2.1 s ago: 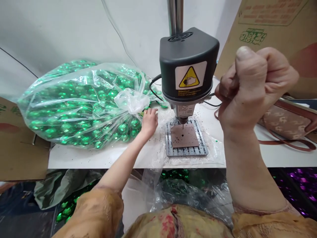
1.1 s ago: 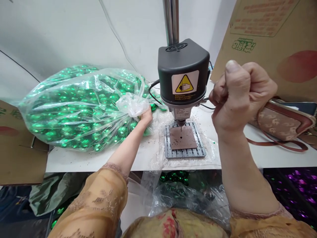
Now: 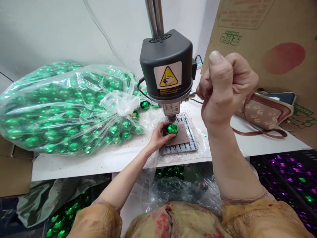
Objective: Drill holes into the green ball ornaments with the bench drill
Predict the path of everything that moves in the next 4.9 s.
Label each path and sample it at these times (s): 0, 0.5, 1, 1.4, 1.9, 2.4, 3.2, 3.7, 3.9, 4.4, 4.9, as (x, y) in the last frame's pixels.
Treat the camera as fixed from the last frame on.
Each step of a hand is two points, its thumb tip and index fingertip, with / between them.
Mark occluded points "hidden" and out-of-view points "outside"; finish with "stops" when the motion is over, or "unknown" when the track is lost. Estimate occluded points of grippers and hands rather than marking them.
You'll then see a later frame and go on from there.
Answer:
bench drill feed lever: (194, 93) (193, 94) (193, 96) (193, 97) (194, 100) (193, 97) (192, 94) (192, 93) (192, 93) stops
green ball ornament: (145, 105) (145, 105) (145, 105) (145, 105) (145, 105) (145, 105) (145, 105) (148, 110) (150, 113) (167, 126) (173, 129)
left hand: (176, 134)/(171, 123) (179, 135)/(174, 124) (179, 136)/(173, 126) (179, 136)/(172, 126) (179, 136)/(172, 126) (179, 136)/(172, 126) (149, 112)/(151, 109) unknown
right hand: (216, 52)/(215, 85) (216, 58)/(214, 90) (216, 78)/(221, 108) (214, 92)/(218, 117) (209, 105)/(214, 121) (211, 95)/(215, 117) (215, 60)/(216, 93) (213, 66)/(215, 98) (215, 66)/(215, 98) (214, 67)/(216, 99) (215, 69)/(221, 101)

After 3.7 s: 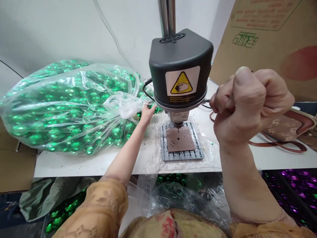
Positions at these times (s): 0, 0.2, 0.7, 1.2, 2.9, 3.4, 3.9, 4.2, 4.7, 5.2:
green ball ornament: (157, 118) (161, 124) (177, 137) (182, 140) (181, 149) hidden hidden hidden hidden hidden
green ball ornament: hidden hidden hidden hidden hidden hidden hidden (169, 134) (176, 134) (179, 136)
right hand: (239, 72)/(237, 110) (243, 71)/(236, 109) (242, 73)/(237, 110) (243, 76)/(244, 113) (238, 64)/(243, 100) (243, 67)/(240, 104) (242, 71)/(237, 108) (242, 71)/(237, 108) (243, 76)/(241, 108) (238, 91)/(243, 122)

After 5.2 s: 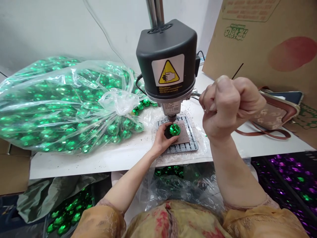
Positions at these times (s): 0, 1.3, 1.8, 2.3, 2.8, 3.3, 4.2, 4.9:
bench drill feed lever: (197, 95) (195, 91) (193, 89) (194, 91) (196, 91) (197, 93) (196, 98) (196, 92)
green ball ornament: (174, 130) (186, 171) hidden hidden hidden hidden hidden hidden
green ball ornament: hidden hidden hidden hidden (170, 127) (175, 130) (175, 130) (174, 136)
left hand: (179, 136)/(172, 124) (190, 183)/(190, 169) unknown
right hand: (219, 79)/(228, 110) (220, 45)/(223, 82) (223, 45)/(221, 86) (223, 50)/(222, 88) (223, 50)/(223, 89) (221, 59)/(225, 96) (213, 106)/(220, 123) (215, 47)/(222, 83)

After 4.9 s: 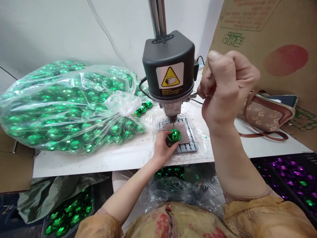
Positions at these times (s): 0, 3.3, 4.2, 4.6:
green ball ornament: hidden (151, 110) (172, 128) (175, 130)
left hand: (177, 139)/(171, 132) (155, 105)/(152, 104) (175, 134)/(170, 123) (179, 135)/(173, 125)
right hand: (210, 55)/(218, 85) (212, 38)/(215, 81) (215, 44)/(219, 79) (216, 48)/(219, 80)

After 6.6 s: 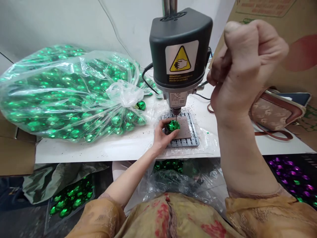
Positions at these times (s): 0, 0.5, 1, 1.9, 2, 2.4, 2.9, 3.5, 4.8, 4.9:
bench drill feed lever: (205, 83) (203, 83) (204, 82) (206, 82) (207, 82) (206, 85) (204, 88) (205, 90) (203, 82) (204, 81)
green ball ornament: (141, 106) (141, 106) (153, 111) (174, 120) (176, 121) (179, 123) (179, 122) (178, 122) hidden hidden
left hand: (180, 131)/(172, 123) (162, 124)/(164, 120) (150, 106)/(150, 102) (176, 125)/(171, 116) (177, 127)/(172, 116) (181, 129)/(174, 119) (180, 130)/(174, 119) (180, 130)/(174, 119) (149, 102)/(149, 100) (150, 105)/(149, 101)
right hand: (231, 24)/(237, 63) (236, 21)/(236, 63) (233, 24)/(231, 68) (239, 29)/(232, 74) (238, 29)/(233, 75) (235, 49)/(234, 88) (228, 82)/(230, 108) (217, 100)/(223, 117) (234, 40)/(231, 80) (236, 40)/(233, 80)

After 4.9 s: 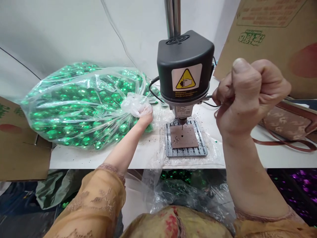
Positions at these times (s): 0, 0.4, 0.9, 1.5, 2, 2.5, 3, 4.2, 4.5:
bench drill feed lever: (210, 97) (211, 98) (211, 98) (211, 99) (211, 101) (210, 103) (211, 103) (211, 96) (211, 97)
green ball ornament: hidden (169, 124) (180, 129) (184, 133) (184, 133) (183, 133) (184, 132) hidden hidden
green ball ornament: hidden (156, 112) (156, 112) (156, 112) (156, 112) (156, 112) (156, 112) (173, 124) (176, 127)
left hand: (156, 113)/(156, 110) (168, 122)/(166, 118) (181, 132)/(176, 125) (186, 139)/(181, 127) stops
right hand: (239, 62)/(239, 96) (238, 64)/(238, 96) (241, 64)/(237, 97) (240, 75)/(244, 107) (235, 99)/(238, 123) (227, 111)/(233, 128) (227, 108)/(233, 127) (237, 56)/(239, 90) (238, 57)/(239, 91)

